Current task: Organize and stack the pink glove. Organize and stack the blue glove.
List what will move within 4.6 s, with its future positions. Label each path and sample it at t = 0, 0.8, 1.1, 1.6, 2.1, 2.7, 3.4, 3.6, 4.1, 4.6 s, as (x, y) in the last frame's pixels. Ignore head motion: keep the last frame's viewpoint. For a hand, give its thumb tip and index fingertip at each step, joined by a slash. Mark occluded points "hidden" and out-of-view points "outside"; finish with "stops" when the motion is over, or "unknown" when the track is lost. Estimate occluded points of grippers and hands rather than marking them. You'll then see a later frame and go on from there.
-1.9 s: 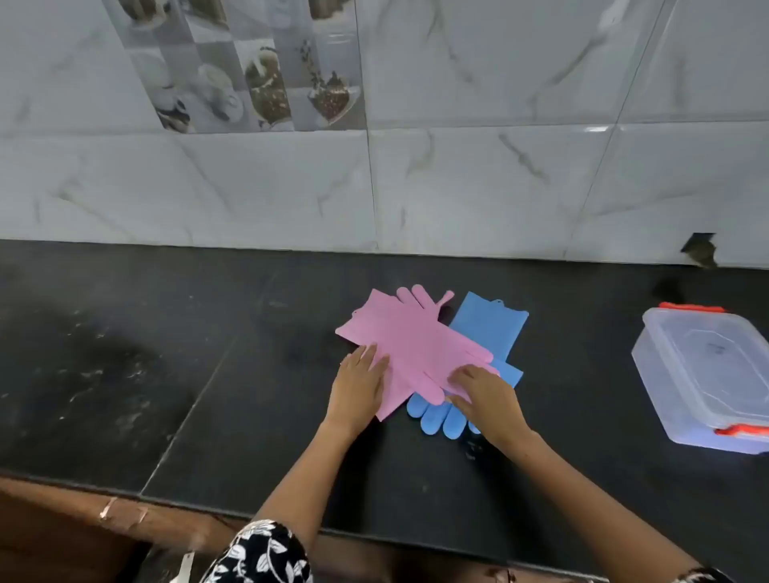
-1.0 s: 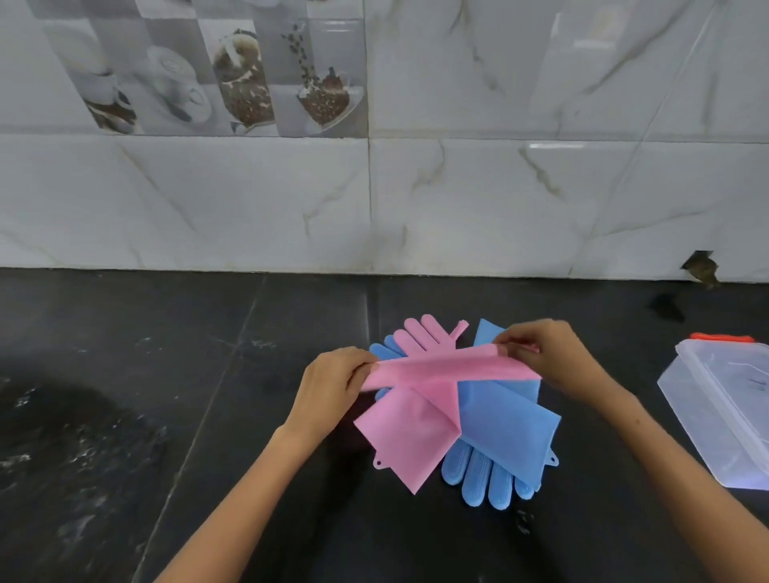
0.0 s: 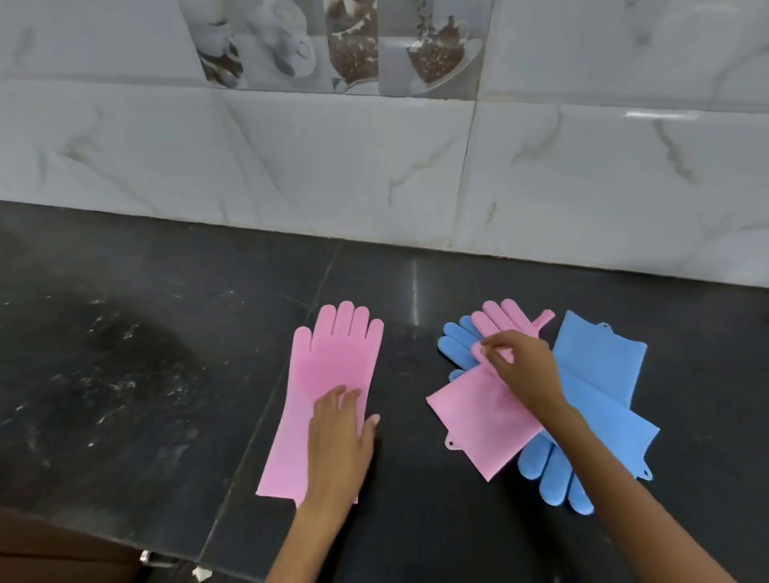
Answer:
pink rubber glove: (324, 397) (332, 382) stops
pink rubber glove: (495, 394) (501, 388) (456, 359) (343, 400) stops
blue rubber glove: (583, 409) (583, 409) (583, 409) (583, 409) (542, 398) (540, 393) (601, 397) (680, 408) (676, 448) (690, 454)
blue rubber glove: (595, 373) (595, 373) (595, 373) (595, 373) (595, 373) (595, 373) (595, 373) (595, 373) (595, 373) (551, 405)
left hand: (372, 411)/(358, 385) (457, 380)/(452, 382) (381, 356)/(385, 359) (280, 444)/(268, 433) (500, 393)/(475, 388) (500, 387)/(481, 372) (564, 349)/(553, 313) (659, 345)/(658, 305) (572, 378)/(579, 372) (515, 384)/(520, 380)
right hand: (488, 348)/(485, 345) (542, 349)/(543, 359) (519, 301)/(512, 308) (406, 368)/(408, 356) (609, 411)/(618, 392) (598, 404)/(604, 400) (655, 406)/(653, 406) (738, 448)/(745, 447) (742, 513)/(760, 494) (607, 452)/(587, 431)

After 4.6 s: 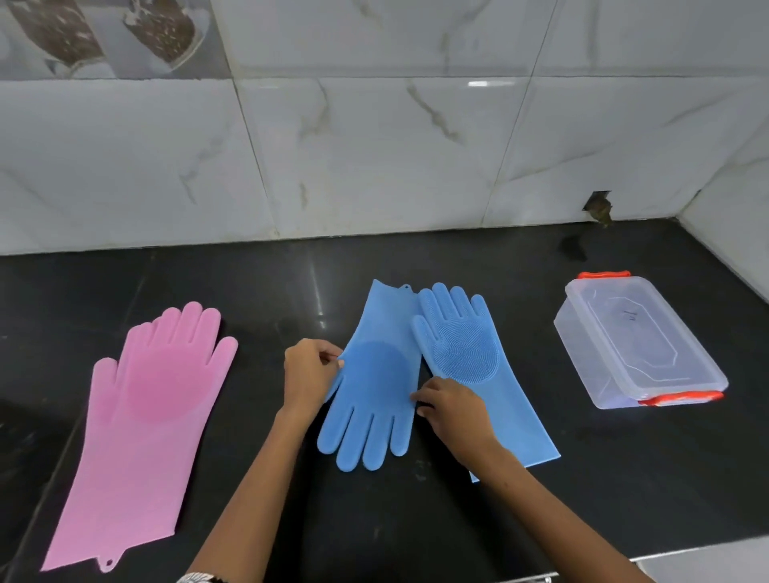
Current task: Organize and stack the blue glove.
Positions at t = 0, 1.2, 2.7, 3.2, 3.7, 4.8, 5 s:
blue rubber glove: (483, 379) (483, 379) (483, 379) (477, 384) (473, 394) stops
blue rubber glove: (379, 370) (347, 384) (354, 409) stops
left hand: (339, 361)/(342, 356) (353, 299)/(375, 303) (310, 385)/(311, 374) (403, 371)/(412, 373) (430, 372)/(433, 372) (388, 408)/(384, 406) (478, 458)/(472, 454)
right hand: (420, 401)/(406, 386) (373, 392)/(376, 387) (393, 438)/(398, 424) (525, 405)/(535, 391) (520, 433)/(521, 425) (552, 424)/(551, 419) (534, 383)/(533, 380)

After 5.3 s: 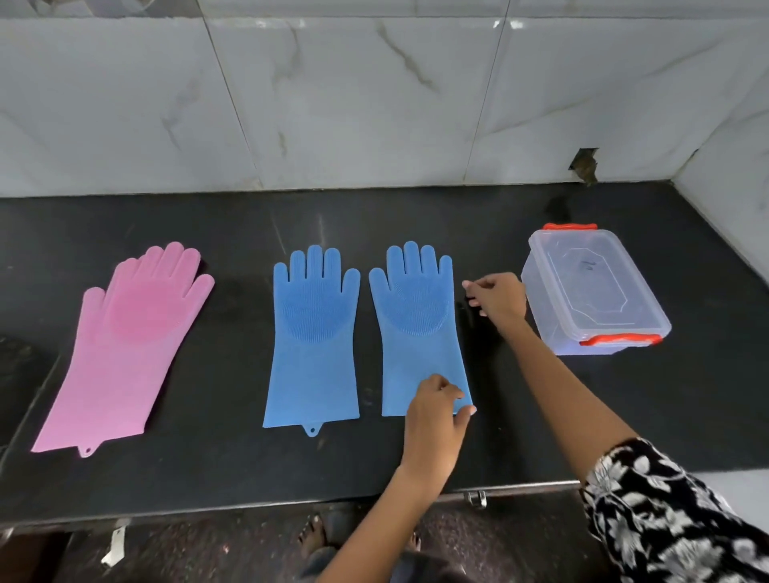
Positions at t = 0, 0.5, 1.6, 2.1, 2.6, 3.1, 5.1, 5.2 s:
blue rubber glove: (419, 331) (420, 331) (296, 338) (296, 332) (301, 334) (302, 336) (306, 293) (308, 293)
left hand: (474, 401)/(463, 388) (479, 388)/(471, 384) (264, 410)/(262, 413) (274, 408)/(265, 404) (275, 407)/(272, 406) (277, 401)/(267, 400) unknown
right hand: (466, 282)/(469, 291) (447, 283)/(456, 283) (284, 276)/(296, 285) (334, 381)/(348, 376) (346, 385)/(353, 389) (355, 396)/(358, 385) (353, 303)/(353, 316) (354, 300)/(360, 319)

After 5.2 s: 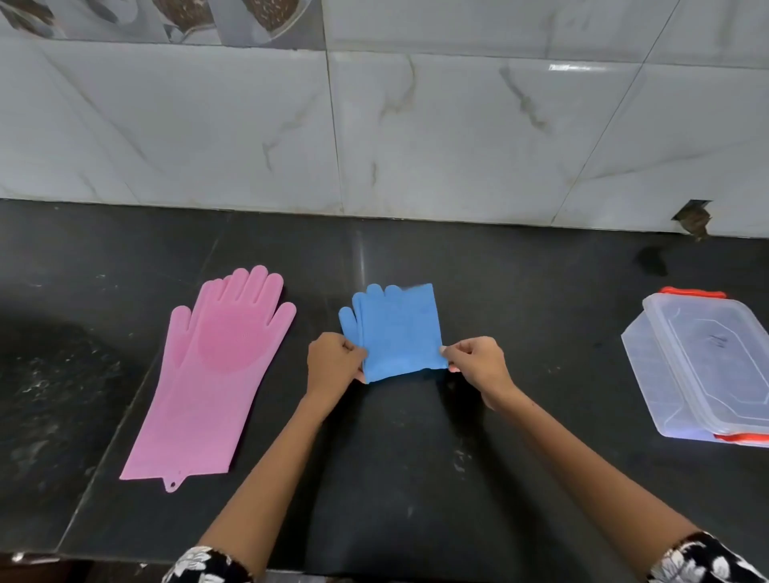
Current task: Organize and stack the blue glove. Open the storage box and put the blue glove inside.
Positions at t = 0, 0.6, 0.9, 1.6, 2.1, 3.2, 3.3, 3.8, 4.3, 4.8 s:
blue rubber glove: (398, 337) (409, 362) (407, 362) (404, 359) (405, 361) (398, 361) stops
clear plastic box with red latches: (697, 376) (697, 376) (697, 376) (697, 376) (697, 376) (697, 376) (697, 376) (713, 376) (618, 379) (620, 380)
clear plastic lid: (714, 362) (714, 362) (714, 362) (714, 362) (714, 362) (714, 362) (714, 362) (736, 363) (623, 361) (624, 363)
left hand: (361, 349)/(359, 361) (361, 379)/(366, 389) (373, 377)/(368, 388) (374, 368)/(362, 369) (387, 361)/(388, 325) (474, 330)/(480, 313) (515, 338)/(521, 323) (684, 373)/(695, 349) (650, 425)/(662, 403) (621, 458)/(648, 421)
right hand: (443, 348)/(448, 369) (443, 387)/(447, 404) (443, 378)/(451, 402) (395, 368)/(396, 332) (406, 377)/(422, 334) (505, 376)/(504, 371) (557, 375)/(554, 374) (718, 430)/(727, 424) (736, 417)/(726, 392) (725, 372)/(716, 381)

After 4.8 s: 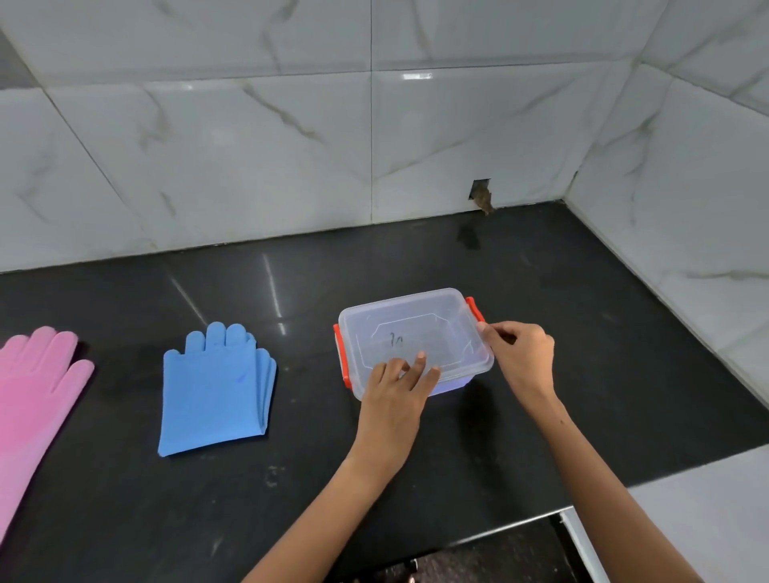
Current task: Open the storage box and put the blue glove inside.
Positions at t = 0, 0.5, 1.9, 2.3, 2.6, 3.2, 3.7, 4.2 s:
clear plastic box with red latches: (415, 353) (415, 351) (403, 369) (401, 373) stops
clear plastic lid: (413, 338) (415, 337) (405, 352) (402, 357) (401, 358) (402, 346) (389, 265) (384, 288)
left hand: (414, 426)/(427, 385) (408, 412)/(420, 377) (326, 372)/(321, 358) (323, 379)/(321, 368) (321, 381)/(320, 371) (315, 363)/(300, 334) (321, 271)/(310, 261) (336, 287)/(329, 281)
right hand: (480, 326)/(477, 335) (500, 339)/(495, 366) (454, 398)/(433, 295) (441, 398)/(424, 307) (441, 396)/(424, 314) (451, 378)/(430, 318) (486, 241)/(443, 276) (439, 278)/(423, 291)

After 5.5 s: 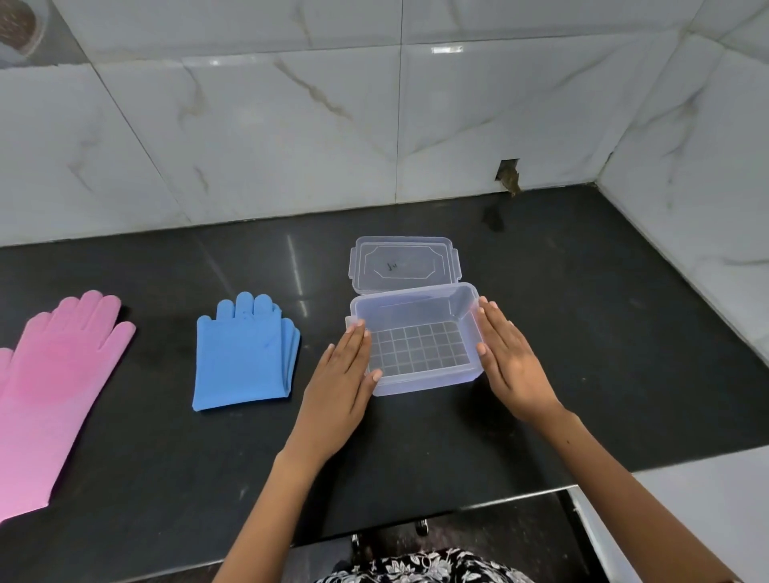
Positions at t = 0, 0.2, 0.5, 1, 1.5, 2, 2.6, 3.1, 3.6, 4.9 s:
blue rubber glove: (244, 355) (244, 355) (244, 355) (244, 351) (260, 353) (272, 360) (273, 358) (272, 359) (257, 349) (426, 327)
left hand: (376, 370)/(366, 324) (376, 369)/(367, 324) (315, 342)/(312, 308) (232, 315)/(234, 295) (226, 340)/(222, 322) (222, 362)/(210, 371) (225, 382)/(222, 346) (223, 383)/(220, 348) (198, 370)/(193, 332) (379, 354)/(359, 313)
right hand: (481, 342)/(478, 305) (479, 343)/(478, 305) (404, 352)/(399, 331) (247, 434)/(236, 406) (303, 384)/(282, 372) (314, 344)/(314, 324) (311, 350)/(314, 327) (310, 353)/(316, 328) (299, 345)/(305, 316) (468, 322)/(463, 293)

